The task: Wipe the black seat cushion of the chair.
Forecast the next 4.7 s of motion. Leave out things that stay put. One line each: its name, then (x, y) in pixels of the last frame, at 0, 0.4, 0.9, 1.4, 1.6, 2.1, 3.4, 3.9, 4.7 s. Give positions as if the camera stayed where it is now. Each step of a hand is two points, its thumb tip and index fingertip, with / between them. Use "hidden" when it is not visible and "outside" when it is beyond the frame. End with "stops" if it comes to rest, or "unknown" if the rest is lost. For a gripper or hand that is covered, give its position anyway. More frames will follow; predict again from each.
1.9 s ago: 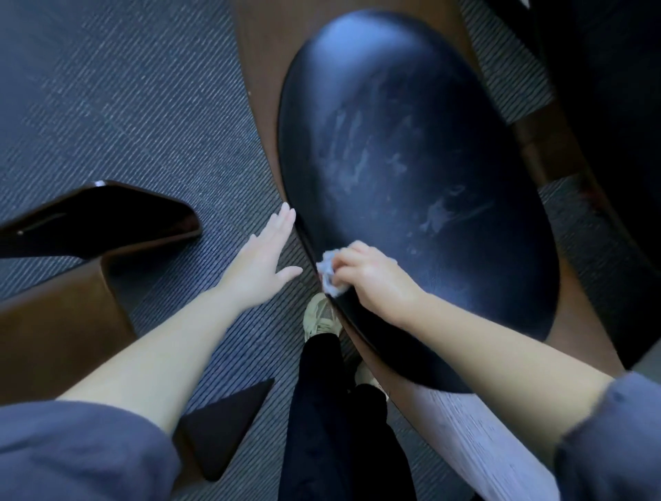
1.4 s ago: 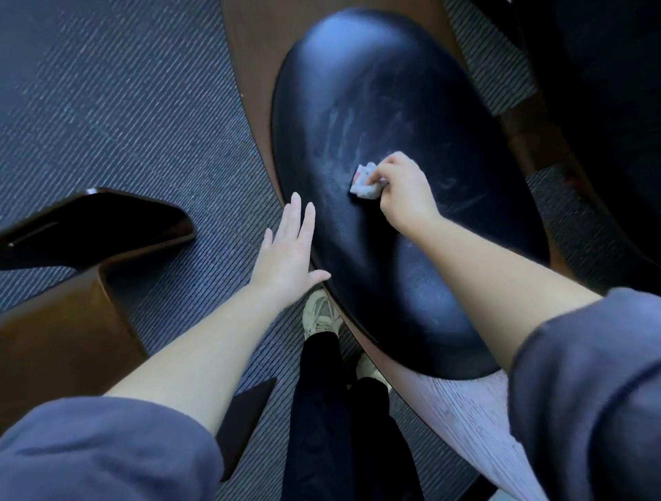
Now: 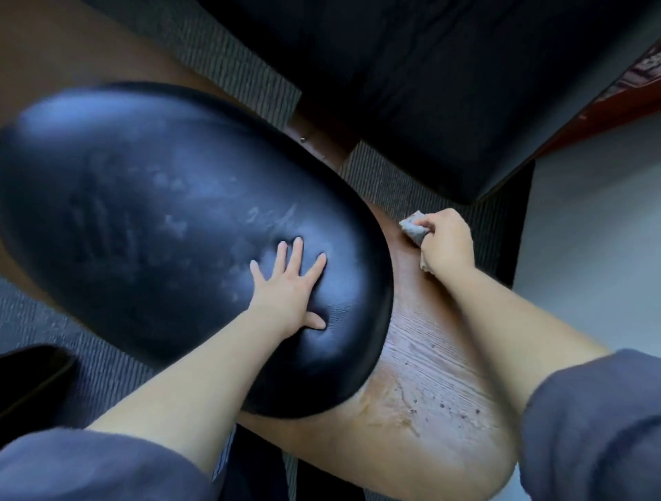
crumpled white wipe: (416, 229) (364, 198) (392, 234) (402, 305) (383, 369) (360, 397) (301, 439) (374, 383) (401, 251)
left hand: (325, 323)/(321, 249) (319, 322)/(319, 251) (319, 321)/(321, 249) (289, 354)/(267, 292) (264, 374)/(245, 312) (219, 388)/(221, 325) (206, 397)/(223, 340) (289, 393)/(298, 336) (366, 332)/(331, 275)
right hand: (424, 233)/(407, 231) (384, 204)/(368, 203) (403, 244)/(393, 243) (410, 317)/(401, 313) (406, 386)/(386, 383) (374, 422)/(356, 409) (316, 465)/(297, 457) (391, 396)/(370, 392) (426, 259)/(403, 259)

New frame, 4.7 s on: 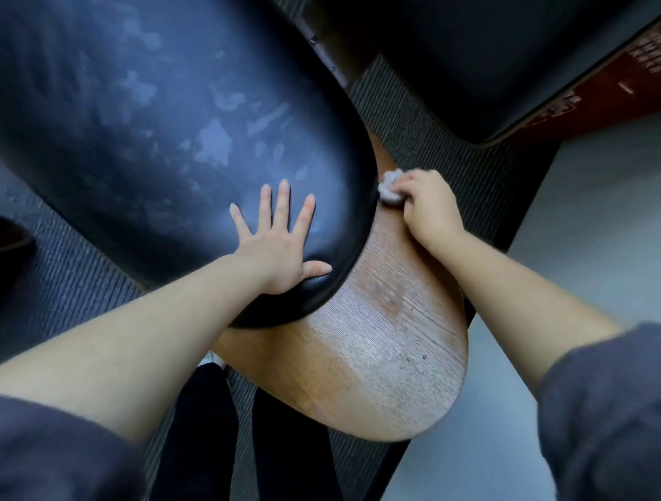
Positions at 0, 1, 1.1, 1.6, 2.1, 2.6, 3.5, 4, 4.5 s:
crumpled white wipe: (391, 187) (384, 204) (391, 258) (390, 269) (349, 305) (403, 332) (404, 322) (350, 307) (251, 377)
left hand: (331, 260)/(308, 192) (327, 269)/(309, 201) (322, 269)/(305, 202) (311, 285)/(302, 220) (309, 285)/(301, 221) (306, 285)/(302, 222) (280, 302)/(282, 240) (240, 300)/(255, 242) (203, 297)/(223, 244)
right hand: (415, 201)/(391, 197) (403, 211)/(386, 215) (411, 255)/(394, 261) (419, 271)/(391, 277) (375, 316)/(351, 319) (436, 329)/(409, 343) (426, 332)/(397, 332) (361, 323)/(339, 311) (262, 397)/(243, 392)

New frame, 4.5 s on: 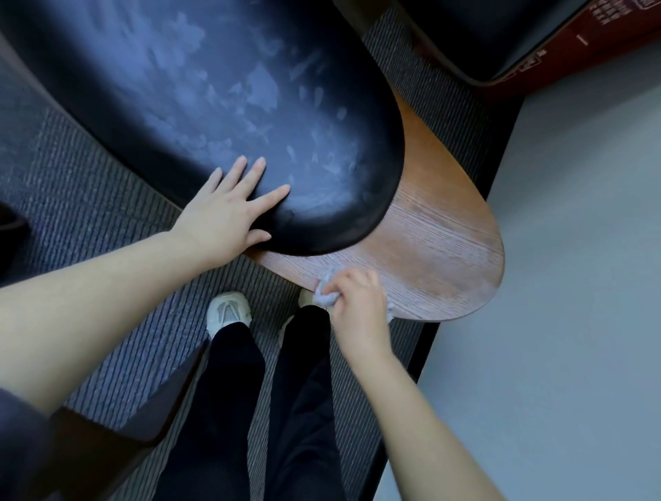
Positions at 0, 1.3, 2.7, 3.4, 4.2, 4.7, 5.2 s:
crumpled white wipe: (328, 292) (465, 242) (221, 246) (374, 284) (442, 295) (445, 238) (424, 149)
left hand: (271, 231)/(285, 179) (278, 232)/(283, 174) (156, 210)/(191, 159) (294, 238)/(281, 180) (326, 237)/(314, 182) (335, 202)/(330, 153) (319, 146)/(318, 99)
right hand: (341, 307)/(323, 306) (483, 250)/(456, 252) (236, 265)/(216, 251) (388, 298)/(373, 299) (463, 302)/(449, 311) (467, 237)/(448, 243) (426, 169)/(410, 137)

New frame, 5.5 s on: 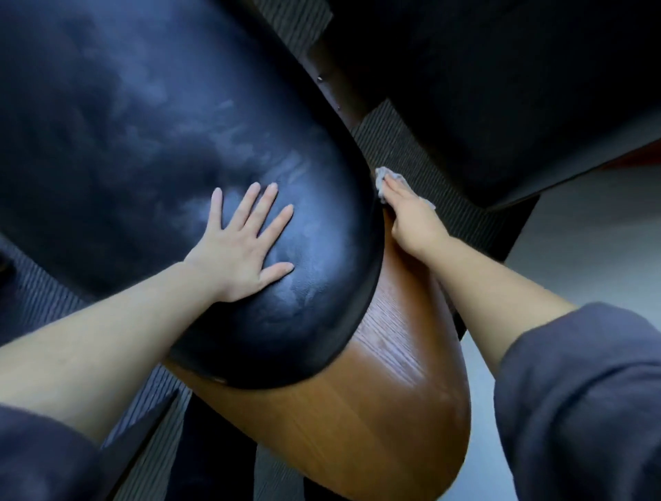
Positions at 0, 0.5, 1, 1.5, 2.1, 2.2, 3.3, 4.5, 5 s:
crumpled white wipe: (389, 184) (400, 273) (293, 236) (308, 199) (113, 194) (173, 131) (181, 0) (184, 92) (300, 242)
left hand: (293, 261)/(287, 202) (293, 258)/(288, 199) (196, 236)/(183, 185) (163, 234)/(148, 175) (72, 184)/(22, 120) (59, 186)/(22, 122) (62, 186)/(29, 123) (145, 206)/(116, 147) (178, 196)/(160, 144)
right hand: (406, 215)/(385, 173) (435, 286)/(399, 272) (320, 258)/(291, 255) (319, 233)/(300, 205) (137, 215)/(112, 212) (197, 153)/(164, 138) (199, 39)/(178, 16) (203, 99)/(200, 94) (332, 241)/(313, 256)

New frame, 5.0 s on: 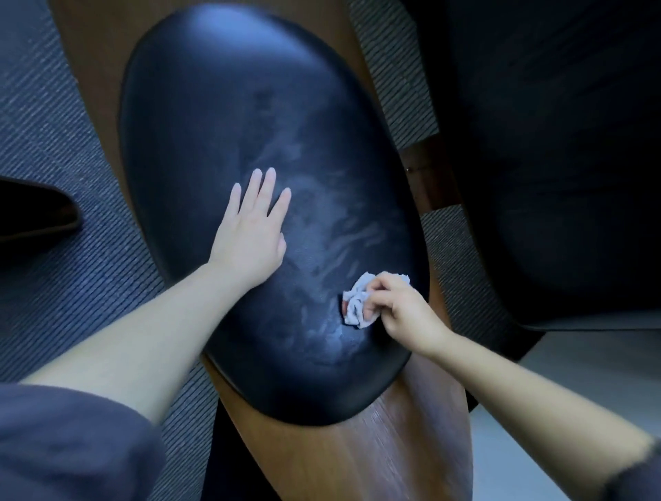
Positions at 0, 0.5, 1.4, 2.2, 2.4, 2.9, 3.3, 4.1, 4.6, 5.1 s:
crumpled white wipe: (360, 301) (313, 215) (362, 347) (379, 276) (408, 134) (419, 154) (418, 154) (414, 143) (436, 206) (437, 207)
left hand: (277, 230)/(281, 187) (267, 213)/(263, 163) (281, 274)/(270, 222) (316, 220)/(320, 173) (333, 189)/(341, 141) (345, 176)/(352, 130) stops
right hand: (388, 309)/(368, 316) (329, 215)/(316, 222) (372, 349)/(362, 361) (396, 267)/(382, 265) (433, 145)/(418, 140) (417, 178)/(416, 167) (413, 176)/(408, 150) (411, 173)/(404, 144) (426, 230)/(421, 205) (430, 229)/(428, 201)

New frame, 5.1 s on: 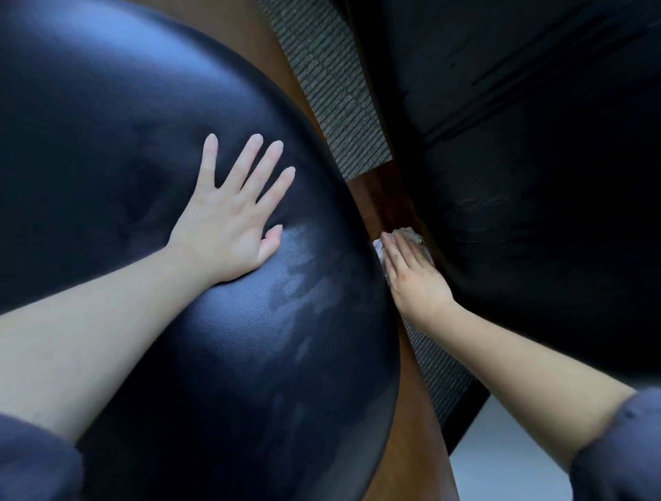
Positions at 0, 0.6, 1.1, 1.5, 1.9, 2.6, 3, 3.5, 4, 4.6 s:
crumpled white wipe: (399, 246) (387, 213) (368, 170) (371, 177) (378, 192) (384, 210) (384, 215) (331, 224) (294, 189) (235, 168)
left hand: (279, 222)/(284, 165) (278, 223)/(285, 166) (278, 223)/(284, 166) (278, 222)/(283, 164) (278, 221)/(284, 164) (278, 222)/(284, 165) (277, 222)/(283, 166) (246, 221)/(244, 150) (173, 228)/(175, 147) (100, 221)/(119, 149)
right hand: (393, 273)/(387, 239) (384, 248)/(378, 223) (371, 216)/(362, 179) (373, 218)/(364, 183) (377, 222)/(381, 197) (387, 254)/(374, 215) (385, 236)/(368, 212) (354, 235)/(340, 214) (313, 218)/(297, 201) (255, 205)/(238, 194)

